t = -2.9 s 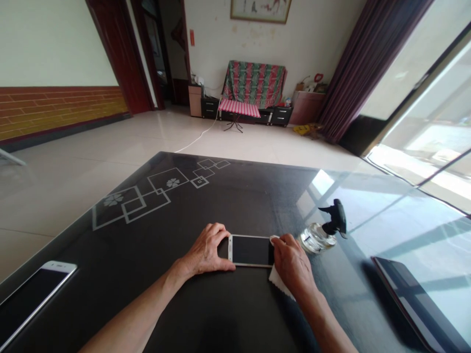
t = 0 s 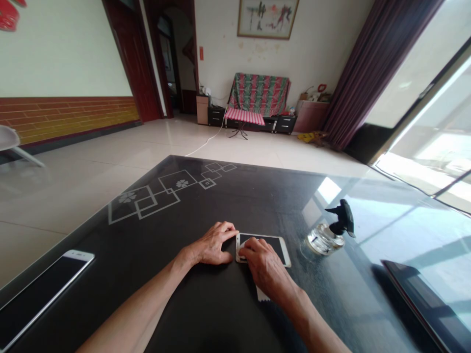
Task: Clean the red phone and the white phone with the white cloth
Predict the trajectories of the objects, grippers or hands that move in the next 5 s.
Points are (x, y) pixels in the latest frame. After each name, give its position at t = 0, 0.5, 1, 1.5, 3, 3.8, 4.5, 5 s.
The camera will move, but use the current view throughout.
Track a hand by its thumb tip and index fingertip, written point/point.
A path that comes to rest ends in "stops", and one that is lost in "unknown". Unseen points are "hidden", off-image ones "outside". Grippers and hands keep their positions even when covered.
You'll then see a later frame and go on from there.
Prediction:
white cloth: (262, 292) (267, 302) (280, 304) (263, 302) (275, 286) (282, 297) (275, 304) (259, 278)
left hand: (230, 258)/(244, 236) (229, 256)/(244, 237) (229, 257)/(243, 236) (239, 267)/(244, 232) (241, 267)/(245, 235) stops
right hand: (249, 256)/(239, 259) (252, 263)/(240, 265) (263, 262)/(250, 267) (249, 262)/(240, 267) (269, 251)/(257, 249) (277, 258)/(262, 254) (268, 263)/(254, 261) (254, 244)/(244, 245)

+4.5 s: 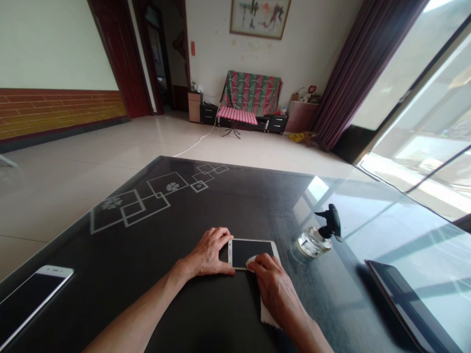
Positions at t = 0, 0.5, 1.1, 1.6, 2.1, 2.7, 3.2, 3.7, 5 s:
white cloth: (266, 311) (251, 284) (248, 283) (263, 280) (281, 278) (294, 312) (287, 279) (299, 316) (288, 318)
right hand: (260, 269)/(246, 267) (247, 250)/(237, 251) (246, 250)/(237, 248) (262, 248)/(251, 244) (278, 246)/(268, 243) (289, 271)/(274, 268) (282, 249)/(272, 250) (292, 275)/(278, 273) (279, 275)/(268, 278)

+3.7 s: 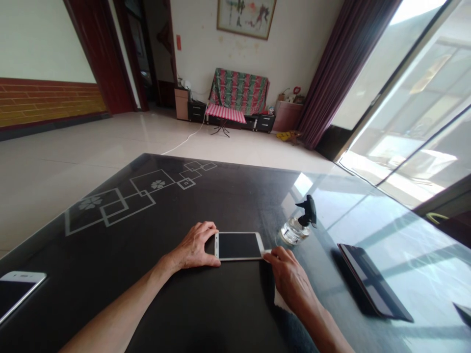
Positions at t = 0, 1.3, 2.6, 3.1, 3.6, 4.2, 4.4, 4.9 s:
white cloth: (280, 297) (270, 300) (266, 302) (244, 249) (238, 248) (257, 287) (251, 287) (248, 289)
left hand: (219, 265)/(221, 235) (218, 265)/(221, 235) (219, 265)/(222, 234) (220, 266)/(222, 235) (214, 262)/(223, 233) (214, 259)/(223, 233) (214, 256)/(223, 234) (212, 251)/(223, 234)
right hand: (274, 261)/(262, 261) (263, 263)/(252, 266) (251, 265)/(242, 270) (250, 259)/(240, 261) (241, 259)/(234, 266) (233, 257)/(228, 265) (228, 256)/(223, 266) (224, 257)/(219, 267)

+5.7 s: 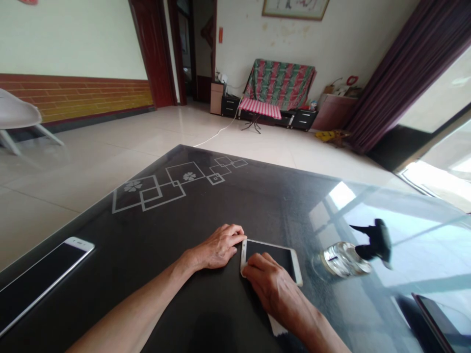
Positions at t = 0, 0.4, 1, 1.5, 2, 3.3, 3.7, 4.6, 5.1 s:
white cloth: (277, 325) (269, 302) (272, 313) (263, 286) (267, 284) (297, 301) (283, 248) (309, 319) (304, 300)
left hand: (234, 249)/(250, 244) (234, 250)/(250, 244) (235, 249)/(248, 246) (234, 249)/(249, 246) (235, 251)/(248, 244) (237, 268)/(248, 239) (234, 264)/(246, 238) stops
right hand: (252, 275)/(246, 285) (250, 256)/(246, 265) (253, 261)/(248, 270) (250, 243)/(245, 252) (254, 242)/(249, 250) (294, 260)/(282, 248) (281, 260)/(271, 249) (303, 272)/(292, 267) (300, 261)/(290, 259)

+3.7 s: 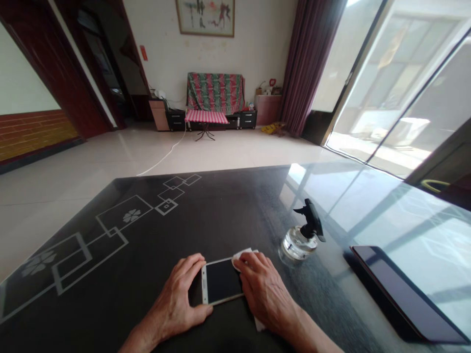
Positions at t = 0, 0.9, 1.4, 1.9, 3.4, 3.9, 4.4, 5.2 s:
white cloth: (244, 259) (282, 325) (275, 303) (274, 295) (260, 291) (270, 288) (256, 293) (261, 290)
left hand: (201, 301)/(208, 263) (202, 301)/(209, 264) (201, 301)/(208, 263) (202, 302)/(209, 263) (204, 304)/(210, 265) (205, 306)/(210, 265) (208, 309)/(210, 266) (209, 309)/(210, 265)
right hand: (245, 273)/(233, 266) (268, 274)/(258, 274) (264, 263)/(256, 265) (253, 254)/(247, 258) (238, 254)/(233, 260) (247, 251)/(243, 258) (234, 254)/(230, 262) (236, 253)/(233, 261)

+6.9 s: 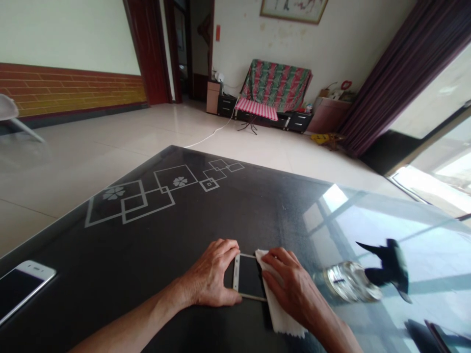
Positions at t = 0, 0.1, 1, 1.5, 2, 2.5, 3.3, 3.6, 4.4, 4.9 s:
white cloth: (279, 306) (280, 306) (271, 303) (260, 299) (255, 304) (272, 304) (278, 309) (296, 316) outside (300, 333)
left hand: (238, 300)/(246, 259) (238, 300)/(246, 259) (238, 302)/(241, 259) (239, 301)/(240, 264) (235, 287)/(242, 247) (233, 285)/(244, 251) (232, 285)/(242, 255) (235, 294)/(246, 258) (236, 297)/(246, 259) (236, 298)/(245, 260)
right hand: (267, 271)/(260, 263) (270, 268)/(260, 262) (264, 265)/(255, 263) (253, 259)/(248, 264) (253, 266)/(249, 269) (273, 267)/(267, 267) (281, 273)/(276, 273) (297, 277)/(287, 275) (307, 316)/(294, 315) (302, 289)/(291, 288)

